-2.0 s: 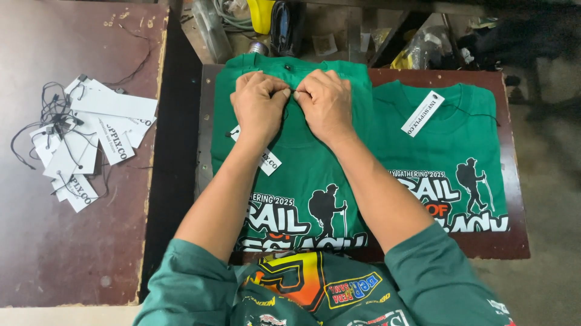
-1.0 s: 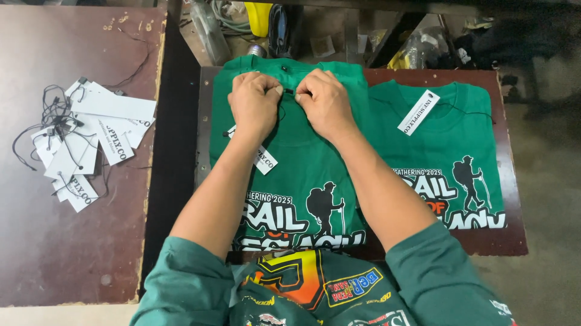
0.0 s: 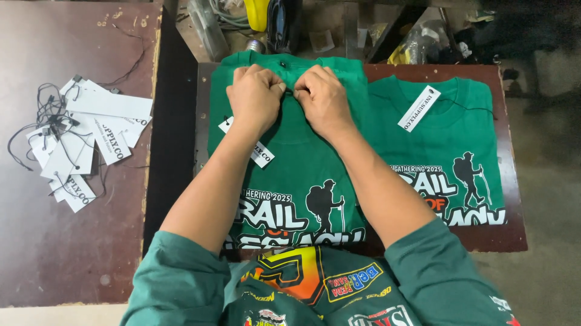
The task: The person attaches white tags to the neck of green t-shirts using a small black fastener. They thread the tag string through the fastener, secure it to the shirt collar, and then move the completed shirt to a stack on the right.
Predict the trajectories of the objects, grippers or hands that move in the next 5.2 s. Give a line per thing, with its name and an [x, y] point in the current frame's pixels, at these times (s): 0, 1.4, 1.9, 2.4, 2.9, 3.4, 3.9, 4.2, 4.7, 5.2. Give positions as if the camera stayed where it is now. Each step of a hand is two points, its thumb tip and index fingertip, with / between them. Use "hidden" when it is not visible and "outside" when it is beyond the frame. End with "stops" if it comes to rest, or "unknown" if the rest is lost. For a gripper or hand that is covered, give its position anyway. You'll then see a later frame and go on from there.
green printed t-shirt: [290, 154] [287, 157] [287, 157] [287, 157] [285, 160] [283, 161] [285, 150] [289, 149] [399, 124] [425, 140]
white tag with black string: [254, 149] [275, 113] [283, 116] [283, 115] [282, 115] [282, 115] [282, 115] [282, 115] [394, 86] [423, 110]
left hand: [281, 89]/[277, 92] [270, 124]/[261, 121] [345, 246]/[360, 208] [327, 231]/[345, 209] [302, 193]/[316, 177] [312, 194]/[324, 170] [348, 223]/[352, 201] [279, 215]/[301, 196] [368, 191]/[388, 165] [417, 198]/[426, 179]
right hand: [298, 89]/[300, 92] [386, 91]/[383, 91] [398, 105]/[398, 105] [389, 117]/[390, 117] [383, 131]/[385, 120] [383, 136]/[379, 113] [349, 120]/[372, 95] [342, 130]/[371, 94] [468, 94]/[501, 56] [471, 121]/[489, 96]

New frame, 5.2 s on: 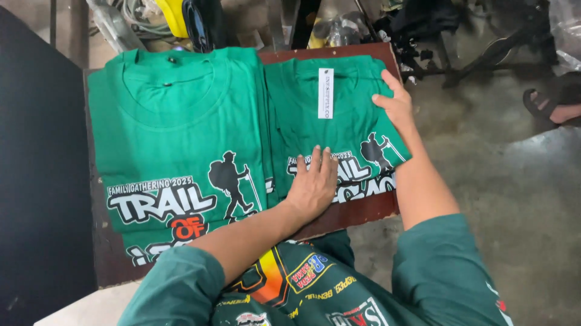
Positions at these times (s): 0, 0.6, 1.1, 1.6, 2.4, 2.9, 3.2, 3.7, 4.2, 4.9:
white tag with black string: [325, 93] [336, 99] [334, 104] stops
white tag with black string: outside outside outside outside outside outside outside outside outside [68, 118]
left hand: [328, 177]/[334, 158] [340, 183]/[349, 165] [335, 194]/[334, 162] [156, 197]/[110, 163] outside outside outside outside outside [102, 139]/[81, 140]
right hand: [374, 98]/[384, 73] [385, 103]/[393, 79] [377, 85]/[387, 68] [315, 87]/[318, 59] outside outside outside outside outside [172, 126]/[168, 127]

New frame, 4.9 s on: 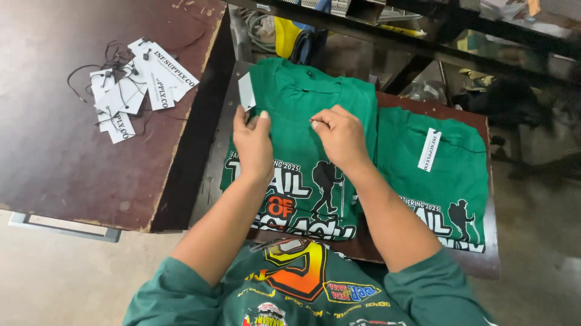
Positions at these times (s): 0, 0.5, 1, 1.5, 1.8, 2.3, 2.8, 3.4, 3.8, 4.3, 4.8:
white tag with black string: [246, 91] [230, 110] [229, 107] [232, 108] [233, 109] stops
left hand: [266, 114]/[241, 110] [316, 123]/[312, 102] [314, 124]/[311, 114] [297, 92]/[292, 91] [294, 89]/[290, 90] [300, 87]/[294, 89] stops
right hand: [314, 122]/[312, 122] [320, 121]/[317, 114] [320, 114]/[318, 107] [312, 93]/[311, 86] [308, 90]/[309, 89] [311, 89]/[315, 89] [314, 98]/[317, 91] [313, 95]/[317, 94] [309, 96]/[314, 95] [312, 90]/[315, 90] [313, 97]/[317, 96]

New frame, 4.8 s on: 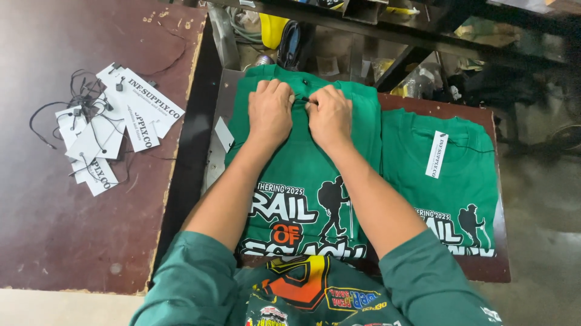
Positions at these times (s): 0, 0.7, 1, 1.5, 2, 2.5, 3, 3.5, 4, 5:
left hand: [293, 96]/[288, 99] [291, 93]/[286, 97] [290, 91]/[287, 98] [292, 93]/[288, 98] [292, 94]/[287, 97] [292, 93]/[286, 97] [293, 93]/[288, 97] [289, 89]/[287, 87] [290, 92]/[288, 90] [285, 112]/[284, 102]

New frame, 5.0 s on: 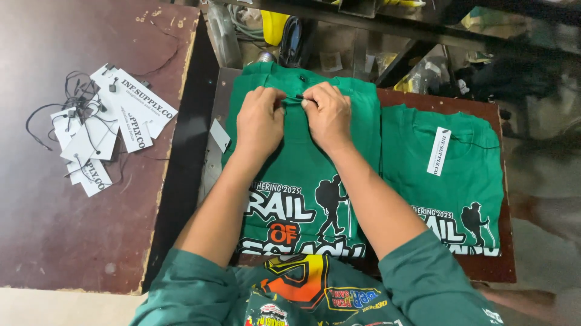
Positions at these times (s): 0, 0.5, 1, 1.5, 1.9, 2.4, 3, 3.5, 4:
left hand: [281, 111]/[280, 101] [286, 109]/[277, 109] [291, 93]/[283, 95] [289, 92]/[284, 96] [290, 93]/[285, 98] stops

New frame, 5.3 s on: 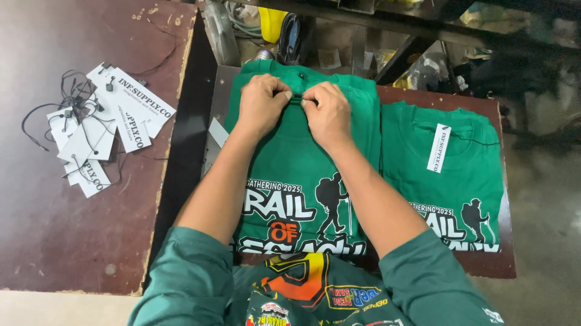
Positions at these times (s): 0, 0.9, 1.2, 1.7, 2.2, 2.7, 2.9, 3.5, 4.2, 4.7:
white tag with black string: [218, 132] [219, 134] [219, 134] [218, 134] [219, 134] [219, 134] [219, 133] [221, 134] [297, 127] [300, 125]
left hand: [288, 95]/[286, 96] [292, 93]/[289, 96] [291, 93]/[289, 89] [294, 95]/[290, 96] [290, 91]/[288, 92] [291, 94]/[288, 97] [291, 94]/[287, 98] [290, 86]/[291, 83] [315, 84]/[310, 79] [312, 77]/[311, 72]
right hand: [305, 101]/[307, 101] [304, 101]/[307, 102] [304, 101]/[306, 102] [308, 98]/[307, 96] [304, 97]/[306, 99] [307, 101]/[308, 101] [307, 100]/[308, 100] [350, 83]/[350, 86] [405, 118]/[404, 120] [407, 124]/[404, 126]

